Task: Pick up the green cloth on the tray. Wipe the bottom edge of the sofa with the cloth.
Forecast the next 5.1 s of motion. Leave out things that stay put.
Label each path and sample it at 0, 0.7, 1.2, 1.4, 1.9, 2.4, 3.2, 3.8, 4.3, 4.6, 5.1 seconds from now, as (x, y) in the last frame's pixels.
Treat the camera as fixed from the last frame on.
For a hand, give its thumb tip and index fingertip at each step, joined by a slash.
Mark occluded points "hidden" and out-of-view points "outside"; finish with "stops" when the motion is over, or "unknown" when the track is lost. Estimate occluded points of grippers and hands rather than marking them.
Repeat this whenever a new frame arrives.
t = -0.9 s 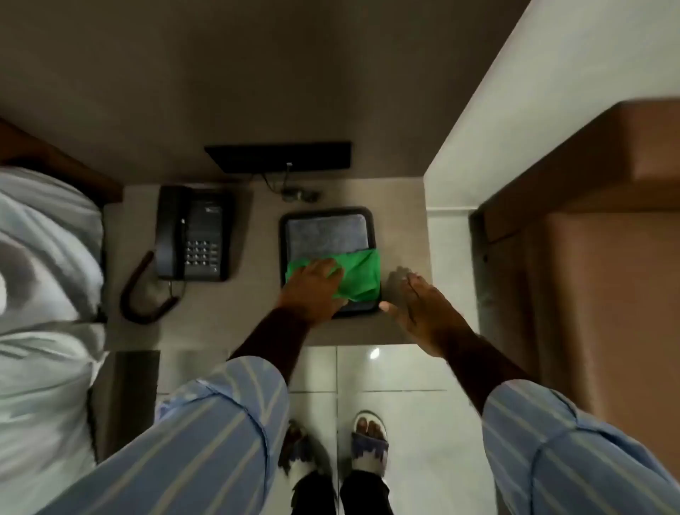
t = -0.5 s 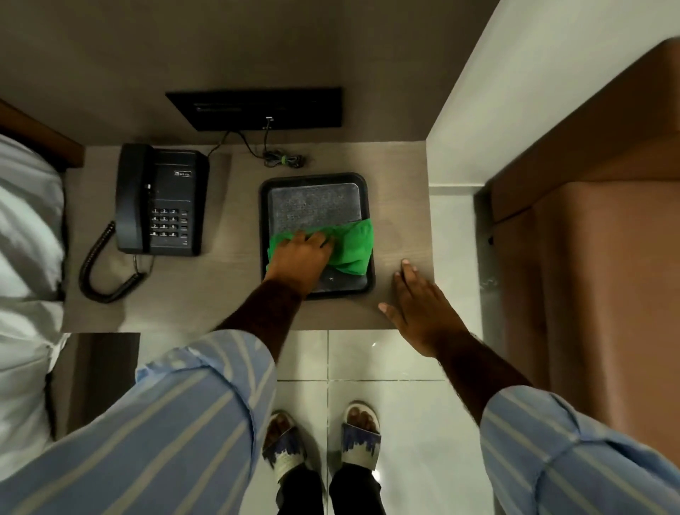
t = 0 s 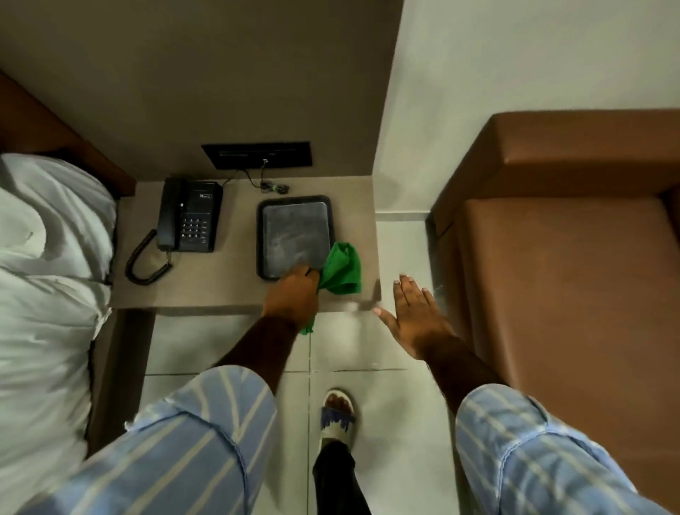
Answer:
green cloth: (331, 276) (431, 468) (454, 418) (459, 405) (461, 424) (465, 466) (468, 455) (476, 505) (468, 437) (464, 454) (463, 441)
left hand: (315, 287)/(314, 280) (435, 476)/(428, 469) (457, 422)/(452, 422) (466, 411)/(459, 406) (465, 431)/(462, 429) (471, 484)/(469, 482) (477, 478)/(474, 473) outside (481, 457)/(480, 452) (467, 467)/(465, 466) (470, 450)/(466, 451)
right hand: (377, 305)/(397, 277) (524, 479)/(552, 444) (527, 472)/(558, 444) stops

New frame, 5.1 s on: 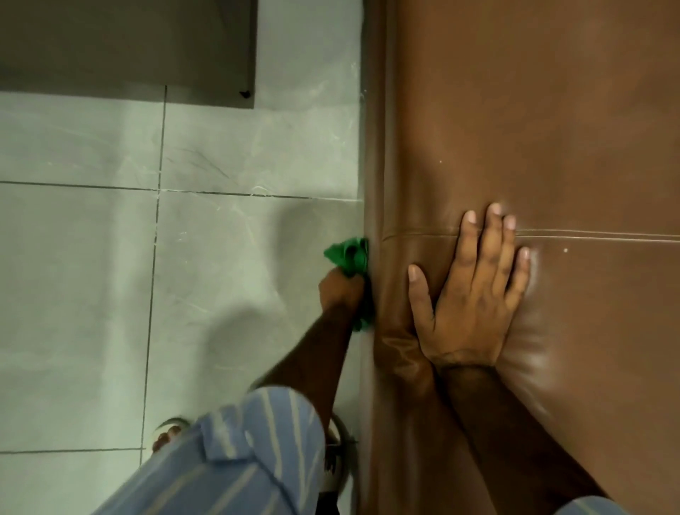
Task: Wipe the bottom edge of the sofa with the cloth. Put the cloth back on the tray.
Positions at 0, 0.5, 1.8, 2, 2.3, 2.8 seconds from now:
green cloth: (355, 268) (353, 290) (209, 325) (11, 231) outside outside
left hand: (361, 277)/(358, 282) (358, 299)/(354, 300) (152, 358)/(186, 332) outside outside outside
right hand: (420, 261)/(483, 214) (420, 263)/(482, 215) (268, 259)/(340, 187) outside unknown

